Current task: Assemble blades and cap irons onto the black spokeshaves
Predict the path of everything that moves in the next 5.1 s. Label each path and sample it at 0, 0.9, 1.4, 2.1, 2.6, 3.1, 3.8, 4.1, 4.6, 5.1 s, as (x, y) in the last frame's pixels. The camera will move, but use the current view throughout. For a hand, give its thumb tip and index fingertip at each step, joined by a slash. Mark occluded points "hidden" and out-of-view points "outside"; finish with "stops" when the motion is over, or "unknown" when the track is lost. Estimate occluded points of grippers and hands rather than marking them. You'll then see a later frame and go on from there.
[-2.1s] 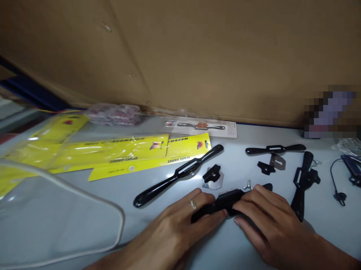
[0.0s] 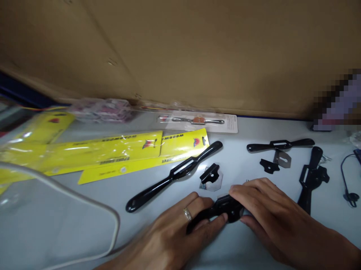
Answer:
black spokeshave with blade and cap iron: (228, 206) (231, 204) (232, 203) (232, 202) (232, 202) (233, 201) (230, 204) (230, 203) (232, 202) (228, 202)
silver wing screw: hidden (274, 213) (274, 213) (242, 224) (235, 220) (233, 224) hidden hidden hidden hidden
right hand: (250, 212)/(224, 203) (275, 191)/(265, 176) (290, 208)/(290, 216) (244, 215)/(241, 223) (241, 210)/(236, 219) (246, 227)/(235, 214) (243, 239)/(235, 229) (244, 227)/(236, 226) (244, 216)/(227, 223) (240, 212)/(229, 214)

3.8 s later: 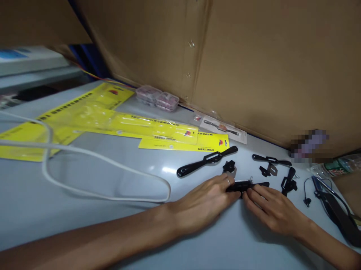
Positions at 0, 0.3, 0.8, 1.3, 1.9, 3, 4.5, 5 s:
left hand: (227, 195)/(240, 199) (226, 195)/(238, 200) (222, 197)/(240, 198) (223, 197)/(237, 199) (225, 196)/(238, 201) (225, 197)/(239, 201) (223, 198)/(237, 204) (218, 200)/(238, 203)
right hand: (253, 202)/(243, 202) (253, 197)/(243, 201) (250, 194)/(239, 197) (249, 191)/(240, 193) (254, 196)/(246, 194) (249, 195)/(249, 203) (247, 195)/(249, 201) (252, 197)/(246, 196)

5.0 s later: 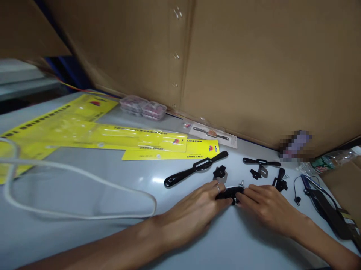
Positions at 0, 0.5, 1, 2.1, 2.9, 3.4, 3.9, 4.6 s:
right hand: (243, 201)/(238, 200) (244, 200)/(236, 196) (241, 204)/(236, 199) (236, 215)/(242, 221) (244, 208)/(233, 199) (238, 198)/(232, 203) (246, 202)/(239, 202) (249, 196)/(246, 201)

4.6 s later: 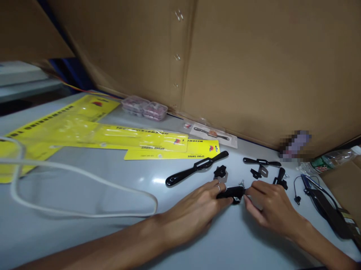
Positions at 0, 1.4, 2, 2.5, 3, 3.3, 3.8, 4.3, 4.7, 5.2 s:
right hand: (248, 195)/(246, 200) (238, 200)/(241, 214) (242, 201)/(239, 204) (243, 196)/(238, 195) (239, 195)/(237, 204) (251, 185)/(250, 192) (246, 197)/(241, 189) (240, 203)/(238, 205) (239, 197)/(238, 202) (242, 199)/(234, 195)

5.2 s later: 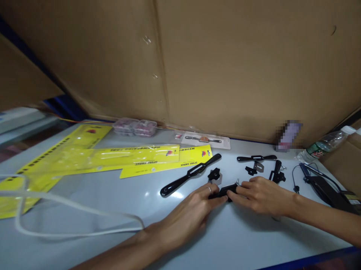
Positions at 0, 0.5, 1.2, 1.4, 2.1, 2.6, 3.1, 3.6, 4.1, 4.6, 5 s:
black spokeshave with blade and cap iron: (228, 191) (228, 191) (228, 193) (228, 193) (227, 191) (231, 168) (238, 148) (237, 153) (247, 181) stops
silver wing screw: hidden (229, 197) (228, 199) (228, 199) hidden hidden hidden (237, 159) (248, 186) hidden hidden
left hand: (202, 213)/(231, 204) (210, 196)/(217, 192) (210, 195)/(216, 195) (212, 196)/(213, 202) (215, 195)/(210, 203) (219, 176)/(213, 181) (232, 162)/(223, 161) (227, 156)/(217, 162) (232, 180)/(231, 184) (222, 182)/(233, 183) (225, 179)/(231, 180)
right hand: (238, 197)/(230, 195) (235, 196)/(238, 201) (243, 192)/(242, 198) (243, 190)/(241, 197) (233, 197)/(235, 202) (237, 176)/(232, 181) (229, 156)/(233, 150) (260, 154)/(257, 149) (260, 169)/(259, 182) (263, 169)/(265, 182) (263, 170)/(262, 182)

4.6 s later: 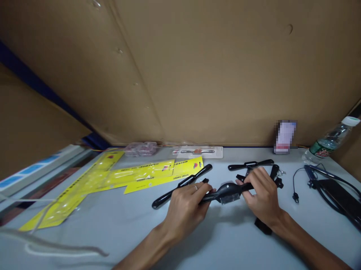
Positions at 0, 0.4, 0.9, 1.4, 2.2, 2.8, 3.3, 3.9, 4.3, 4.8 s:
black spokeshave with blade and cap iron: (228, 193) (228, 192) (224, 193) (226, 196) (223, 199) (226, 192) (224, 180) (234, 183) (232, 183) (248, 166)
silver wing screw: hidden hidden hidden hidden (223, 204) (226, 196) (225, 179) (236, 190) (232, 190) hidden
left hand: (201, 194)/(212, 194) (204, 190)/(213, 191) (208, 186)/(203, 196) (214, 188)/(203, 201) (206, 184)/(205, 196) (203, 193)/(203, 200) unknown
right hand: (242, 177)/(245, 191) (244, 178)/(244, 191) (239, 182)/(241, 192) (241, 181)/(244, 195) (233, 205)/(243, 214) (248, 199)/(242, 201) (234, 184)/(238, 179) (241, 168)/(246, 176) (244, 171)/(242, 178) (255, 170)/(254, 171)

